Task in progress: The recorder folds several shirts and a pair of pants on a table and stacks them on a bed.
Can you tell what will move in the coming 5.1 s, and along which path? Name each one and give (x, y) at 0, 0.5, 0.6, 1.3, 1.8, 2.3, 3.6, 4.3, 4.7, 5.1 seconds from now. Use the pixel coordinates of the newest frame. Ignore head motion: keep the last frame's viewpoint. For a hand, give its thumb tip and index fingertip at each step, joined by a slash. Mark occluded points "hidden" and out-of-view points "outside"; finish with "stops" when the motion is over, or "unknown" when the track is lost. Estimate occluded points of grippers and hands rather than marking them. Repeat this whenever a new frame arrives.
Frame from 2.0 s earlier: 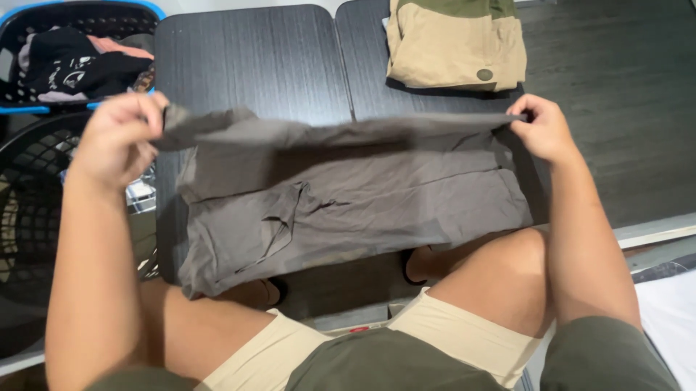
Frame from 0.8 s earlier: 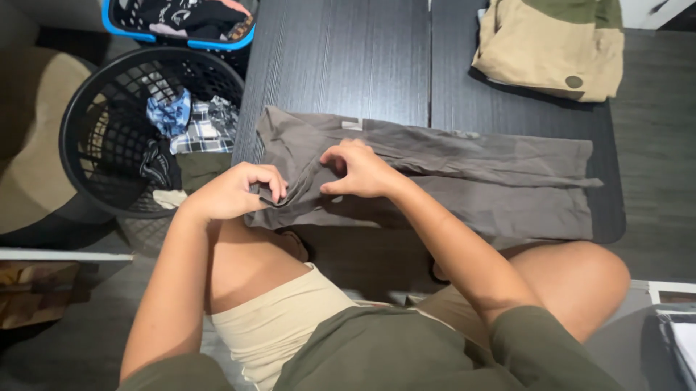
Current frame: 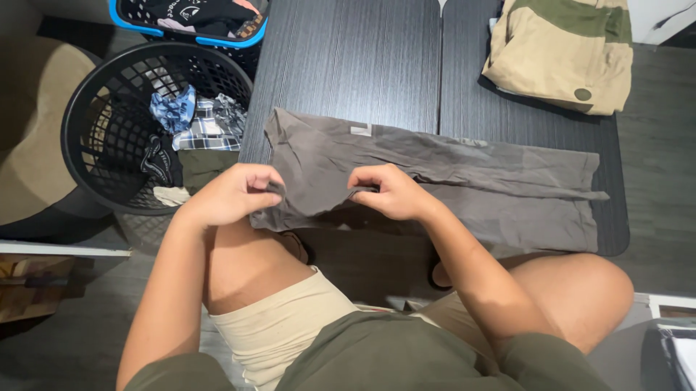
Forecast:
gray printed T-shirt: (426, 179) (429, 180) (428, 179) (405, 186) (420, 187) (429, 184) (460, 179) (430, 172) (422, 172) (408, 166)
left hand: (277, 201)/(281, 194) (282, 131)/(277, 129) (280, 129)/(275, 130) (345, 169)/(340, 130) (449, 138)/(446, 117) (477, 123)/(471, 120) (525, 158)/(543, 114) (395, 140)/(406, 127) (363, 136)/(372, 144) (326, 141)/(328, 133)
right hand: (354, 197)/(355, 192) (358, 143)/(367, 135) (362, 146)/(372, 137) (574, 170)/(610, 172) (587, 142)/(593, 150) (619, 129)/(620, 141) (660, 144)/(662, 144) (432, 117)/(440, 107) (381, 153)/(383, 133) (485, 147)/(504, 149)

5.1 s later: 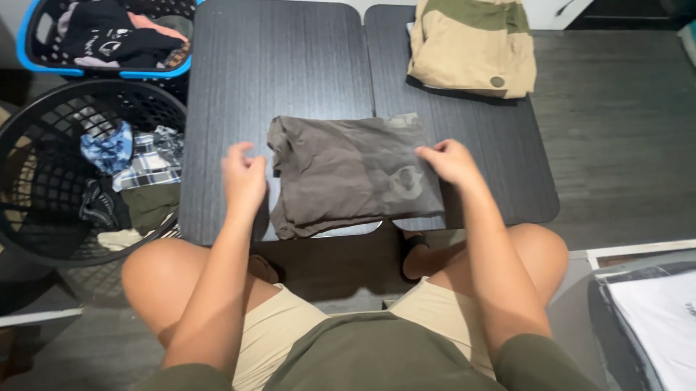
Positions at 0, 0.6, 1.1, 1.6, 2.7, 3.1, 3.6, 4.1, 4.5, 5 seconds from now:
gray printed T-shirt: (353, 174) (328, 144) (337, 136) (358, 164) (360, 169) (355, 174) (354, 168) (452, 191) outside outside
left hand: (267, 161)/(269, 152) (304, 135)/(380, 137) (254, 123)/(265, 114) (303, 160)/(295, 160) (299, 171)/(286, 175) (308, 159)/(296, 157) (299, 158)/(302, 156) (391, 139)/(408, 133) outside outside
right hand: (419, 147)/(438, 146) (382, 154)/(358, 134) (451, 164)/(426, 151) (421, 158)/(428, 160) (367, 119)/(377, 121) (355, 128)/(357, 125) (381, 130)/(371, 114) (509, 208)/(504, 171) outside outside

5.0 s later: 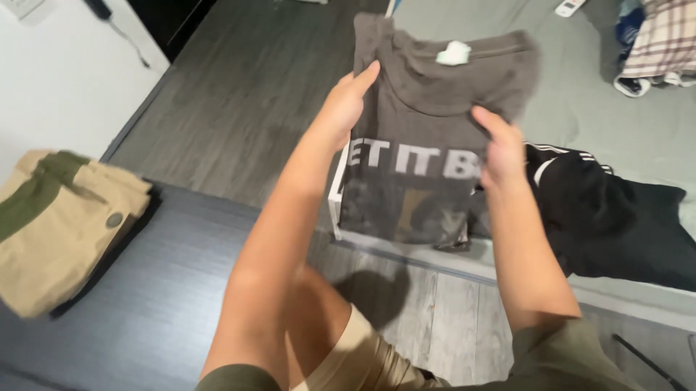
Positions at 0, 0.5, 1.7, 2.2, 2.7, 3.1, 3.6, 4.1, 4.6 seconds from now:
gray printed T-shirt: (426, 136) (409, 156) (395, 154) stops
left hand: (375, 65)/(378, 66) (373, 152)/(353, 146) (373, 183)/(358, 158) (222, 310)/(216, 291) outside outside outside outside outside
right hand: (481, 111)/(475, 94) (444, 121)/(446, 108) (403, 155)/(418, 139) (218, 304)/(221, 301) outside outside outside outside outside

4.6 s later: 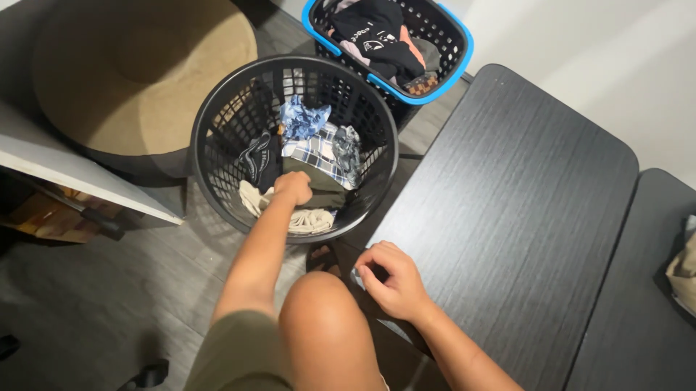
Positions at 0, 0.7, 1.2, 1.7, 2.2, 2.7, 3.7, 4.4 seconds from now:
olive green cargo pants: (318, 185) outside outside (585, 297) (684, 388) outside (654, 381) outside
left hand: (305, 189)/(307, 180) (335, 154)/(364, 134) (512, 168)/(504, 183) (532, 311)/(528, 278) outside (492, 275)/(501, 261) (494, 293)/(509, 241) (568, 250)/(570, 252)
right hand: (361, 269)/(362, 268) (352, 263)/(364, 209) (684, 350)/outside (656, 370)/(654, 374) outside outside/(630, 357) outside outside

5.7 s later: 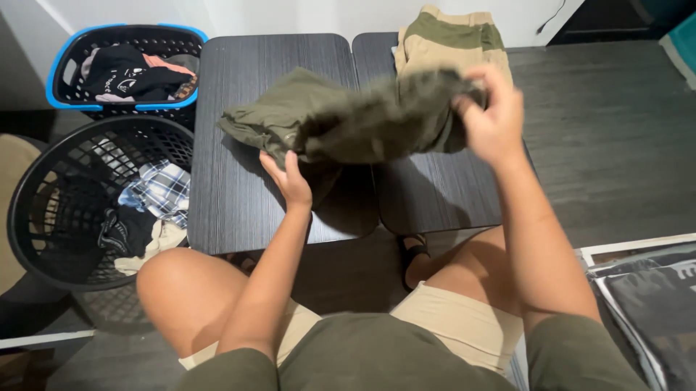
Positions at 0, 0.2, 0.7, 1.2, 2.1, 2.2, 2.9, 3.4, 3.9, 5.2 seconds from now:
olive green cargo pants: (348, 122) (360, 98) (396, 105) (397, 178) (393, 180) (403, 177) (397, 171) (396, 173) (388, 176) (369, 158)
left hand: (292, 153)/(270, 141) (307, 152)/(260, 132) (266, 134)/(263, 133) (232, 127)/(216, 120) (213, 172)/(191, 161) (209, 157)/(181, 155) (169, 107)/(151, 100) (174, 149)/(193, 174) (235, 97)/(217, 82) (139, 156)/(133, 164)
right hand: (459, 100)/(466, 83) (470, 66)/(463, 52) (562, 73)/(554, 57) (584, 153)/(591, 144) (560, 168)/(581, 154) (577, 156)/(599, 146) (596, 145)/(604, 134) (581, 167)/(599, 156) (563, 139)/(584, 122) (395, 139)/(379, 135)

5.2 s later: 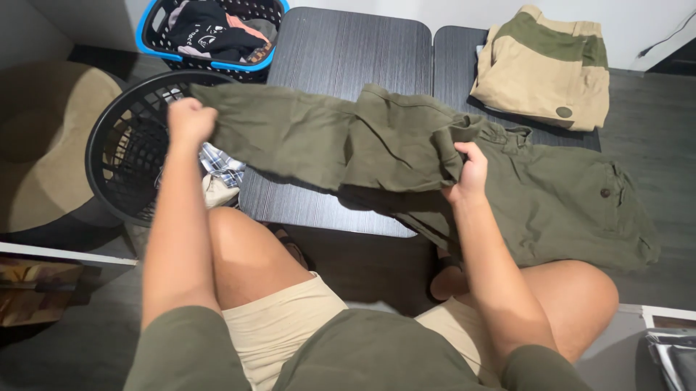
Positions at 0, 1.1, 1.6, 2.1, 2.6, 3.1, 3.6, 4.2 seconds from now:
olive green cargo pants: (424, 157) (427, 176) (400, 164) (462, 182) (469, 191) (467, 195) (431, 191) (436, 186)
left hand: (208, 113)/(202, 119) (228, 123)/(226, 114) (154, 71)/(153, 58) (460, 146)/(460, 119) (417, 139)/(416, 129) (367, 142)/(361, 137) (320, 149)/(286, 124) (412, 193)/(414, 146)
right hand: (458, 143)/(441, 136) (373, 163)/(374, 139) (345, 183)/(352, 147) (523, 132)/(460, 131) (509, 172)/(511, 166) (507, 179)/(511, 167) (478, 173)/(482, 158) (581, 172)/(621, 169)

